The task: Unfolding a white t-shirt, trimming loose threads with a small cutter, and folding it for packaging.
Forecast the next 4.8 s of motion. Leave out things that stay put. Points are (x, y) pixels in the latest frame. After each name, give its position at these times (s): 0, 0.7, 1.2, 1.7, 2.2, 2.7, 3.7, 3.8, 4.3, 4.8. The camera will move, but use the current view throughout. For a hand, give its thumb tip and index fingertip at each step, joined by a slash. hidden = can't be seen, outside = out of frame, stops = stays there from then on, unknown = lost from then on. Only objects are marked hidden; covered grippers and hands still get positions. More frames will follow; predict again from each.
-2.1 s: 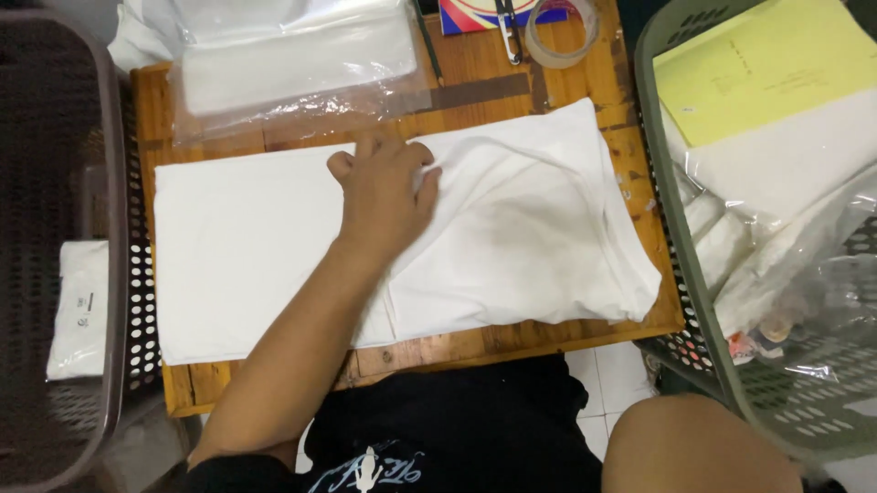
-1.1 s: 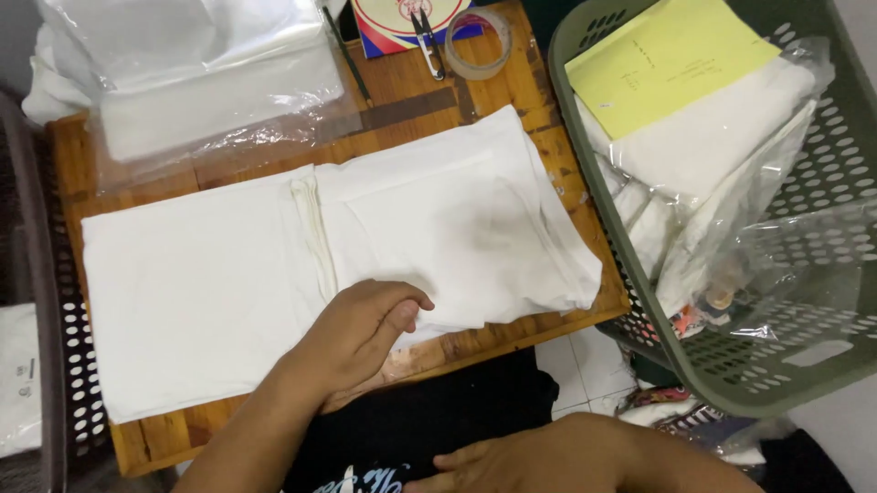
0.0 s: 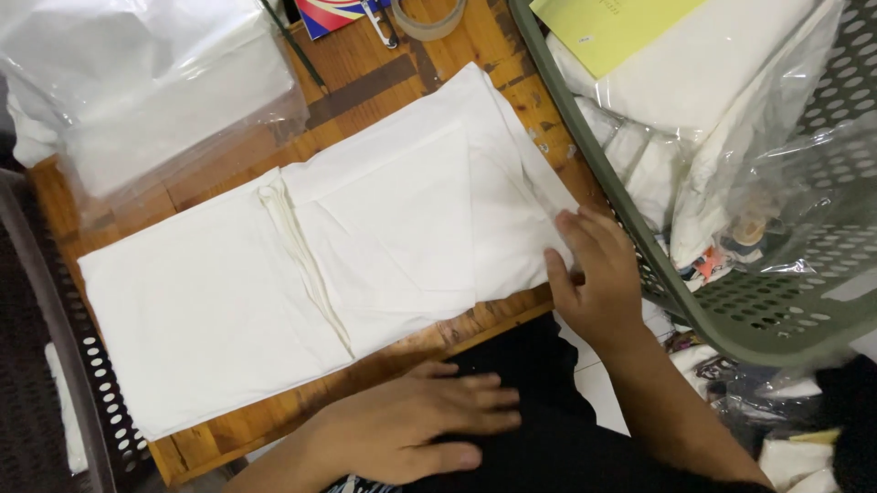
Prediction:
white t-shirt: (329, 253) (338, 254) (357, 252) (341, 250) (340, 256) (348, 260) (366, 289) (354, 275) (262, 223) (256, 225)
left hand: (476, 444)/(507, 402) (365, 324)/(349, 299) (257, 337)/(248, 295) (192, 367)/(197, 328) (206, 304)/(186, 259) (268, 251)/(268, 209) (248, 361)/(292, 267) (221, 394)/(256, 276) (154, 277)/(61, 226) (139, 345)/(162, 325)
right hand: (548, 250)/(556, 221) (503, 219)/(524, 182) (387, 343)/(361, 251) (381, 357)/(357, 274) (429, 335)/(470, 248) (467, 301)/(500, 255) (431, 270)/(463, 184) (418, 254)/(441, 156) (240, 163)/(257, 74) (243, 343)/(277, 246)

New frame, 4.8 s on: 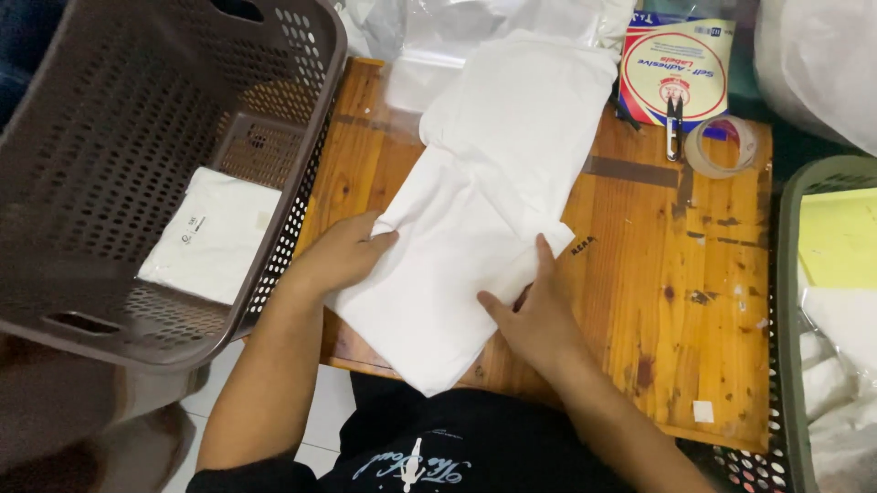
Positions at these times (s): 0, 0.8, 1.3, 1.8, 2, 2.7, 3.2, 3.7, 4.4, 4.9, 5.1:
white t-shirt: (480, 205) (518, 241) (518, 240) (519, 235) (524, 208) (517, 225) (519, 256) (517, 283) (513, 272) stops
left hand: (395, 235)/(396, 230) (453, 337)/(421, 290) unknown
right hand: (486, 290)/(547, 239) (566, 330)/(612, 262) (587, 291)/(616, 260) (590, 285)/(624, 252) (599, 272)/(624, 246) (606, 252)/(599, 242) (612, 315)/(606, 304) (592, 366)/(590, 350) (494, 317)/(496, 307) (517, 300)/(512, 307) (518, 304)/(514, 306)

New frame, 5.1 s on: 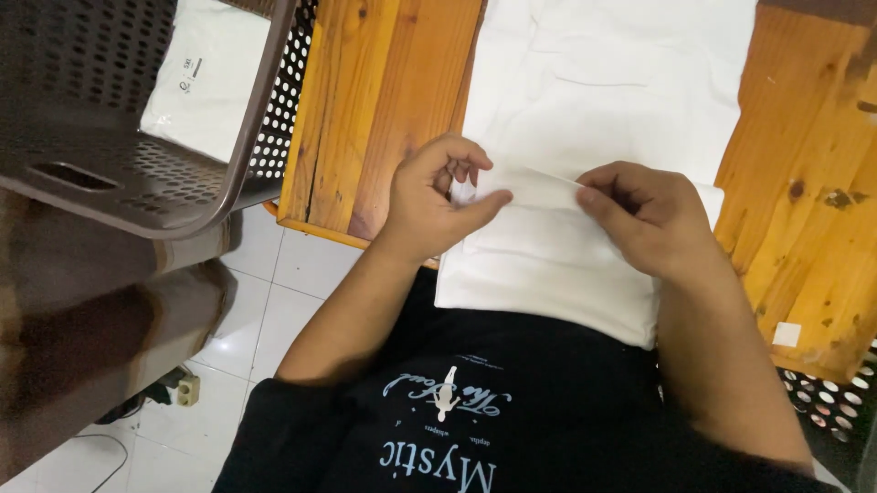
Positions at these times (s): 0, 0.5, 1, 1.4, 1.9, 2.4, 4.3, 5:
white t-shirt: (596, 151) (593, 149) (591, 148) (588, 143) (588, 146) (587, 136) (600, 138) (628, 75)
left hand: (507, 188)/(491, 163) (478, 166)/(480, 141) (488, 180)/(477, 155) (492, 181)/(484, 182) (478, 176)/(472, 164) (523, 209)/(531, 201) (538, 207)/(539, 204) (538, 217)/(543, 215)
right hand: (590, 191)/(582, 194) (592, 190)/(592, 191) (597, 174)/(598, 169) (589, 176)/(587, 171) (590, 183)/(590, 192) (551, 206)/(554, 201) outside (747, 178)/(765, 141)

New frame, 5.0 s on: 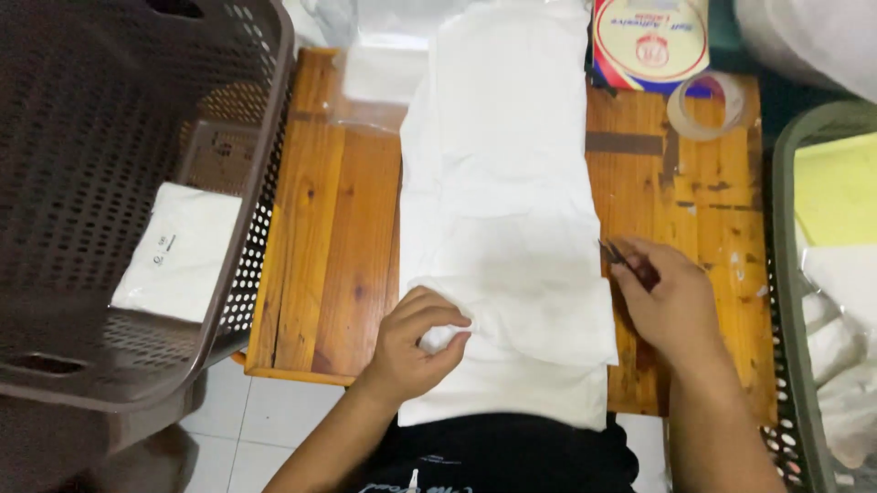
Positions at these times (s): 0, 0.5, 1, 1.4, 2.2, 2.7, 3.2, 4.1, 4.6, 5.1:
white t-shirt: (502, 219) (498, 209) (491, 203) (493, 206) (501, 205) (501, 213) (500, 219) (489, 232) (492, 240) (492, 245)
small black thread snips: (619, 257) (531, 318) (500, 337) (497, 339) (497, 336) (498, 338) (498, 336) (492, 326) (482, 326) (528, 323)
left hand: (466, 327)/(467, 326) (464, 324)/(462, 320) (458, 320)/(451, 315) (464, 312)/(448, 309) (461, 312)/(459, 304) (465, 316)/(462, 308) (464, 318)/(464, 308) (459, 322)/(459, 315) (463, 324)/(469, 311) (455, 310)/(466, 294)
right hand: (619, 268)/(622, 240) (502, 323)/(495, 307) (485, 351)/(474, 320) (484, 352)/(487, 320) (480, 344)/(482, 327) (479, 347)/(483, 327) (479, 346)/(483, 324) (489, 336)/(490, 310) (481, 332)/(486, 319) (485, 337)/(493, 303)

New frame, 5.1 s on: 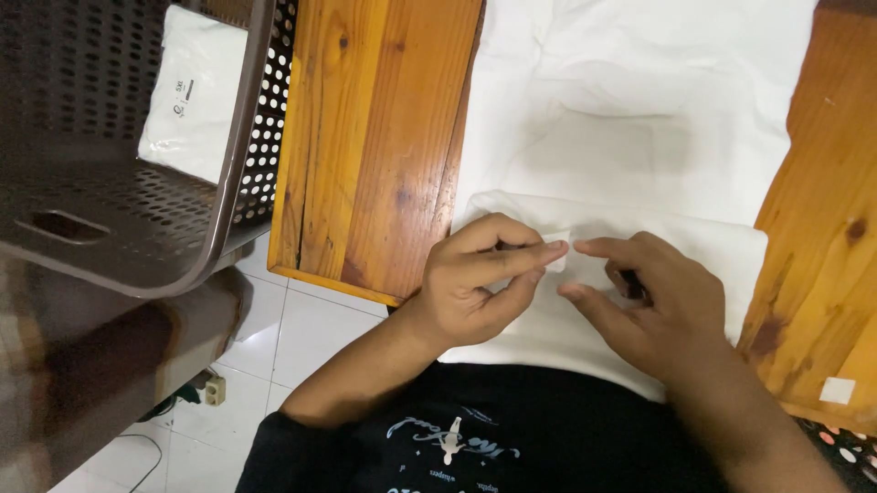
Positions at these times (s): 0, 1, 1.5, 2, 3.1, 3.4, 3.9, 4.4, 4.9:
white t-shirt: (619, 171) (623, 173) (622, 178) (620, 181) (622, 182) (622, 184) stops
small black thread snips: (630, 283) (623, 278) (605, 285) (580, 280) stops
left hand: (535, 258)/(560, 245) (555, 266)/(564, 260) (547, 264)/(560, 256) (556, 265)/(566, 260) (561, 270)/(572, 267) stops
right hand: (563, 288)/(584, 245) (566, 265)/(567, 263) (587, 298)/(594, 252) (571, 281)/(578, 251) (576, 274)/(582, 255) stops

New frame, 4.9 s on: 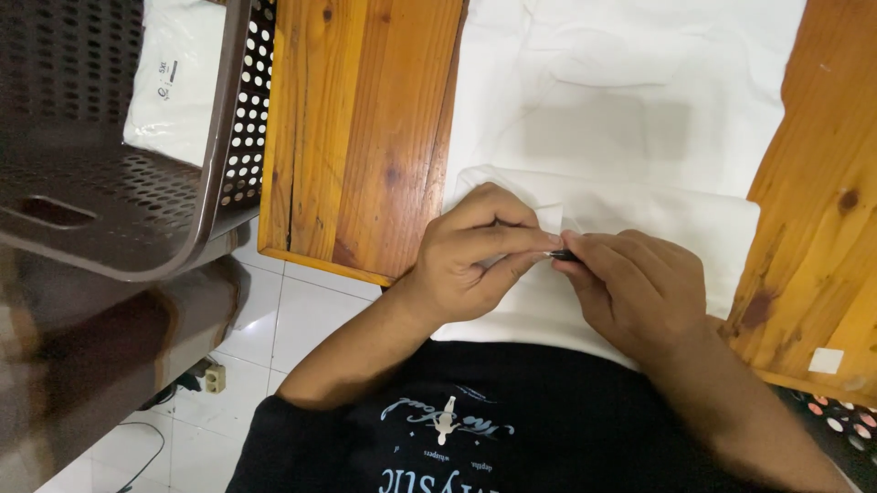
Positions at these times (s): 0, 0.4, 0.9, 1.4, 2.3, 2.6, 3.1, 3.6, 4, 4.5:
small black thread snips: (565, 255) (565, 255) (567, 257) (563, 256) (561, 256) (562, 255) (564, 259) (563, 258) (563, 259) (590, 294)
left hand: (550, 244)/(560, 244) (551, 245)/(560, 244) (548, 243)/(558, 243) (542, 240)/(555, 245) (543, 244)/(553, 243) (546, 245)/(551, 244) (547, 249)/(553, 248) (549, 247)/(555, 246) (546, 247)/(554, 249) (533, 244)/(536, 254)
right hand: (566, 249)/(568, 231) (567, 249)/(571, 235) (564, 254)/(573, 234) (561, 251)/(566, 234) (556, 254)/(563, 233) (557, 256)/(563, 234) (555, 259)/(561, 236) (556, 258)/(563, 236) (559, 260)/(564, 234) (564, 297)/(567, 264)

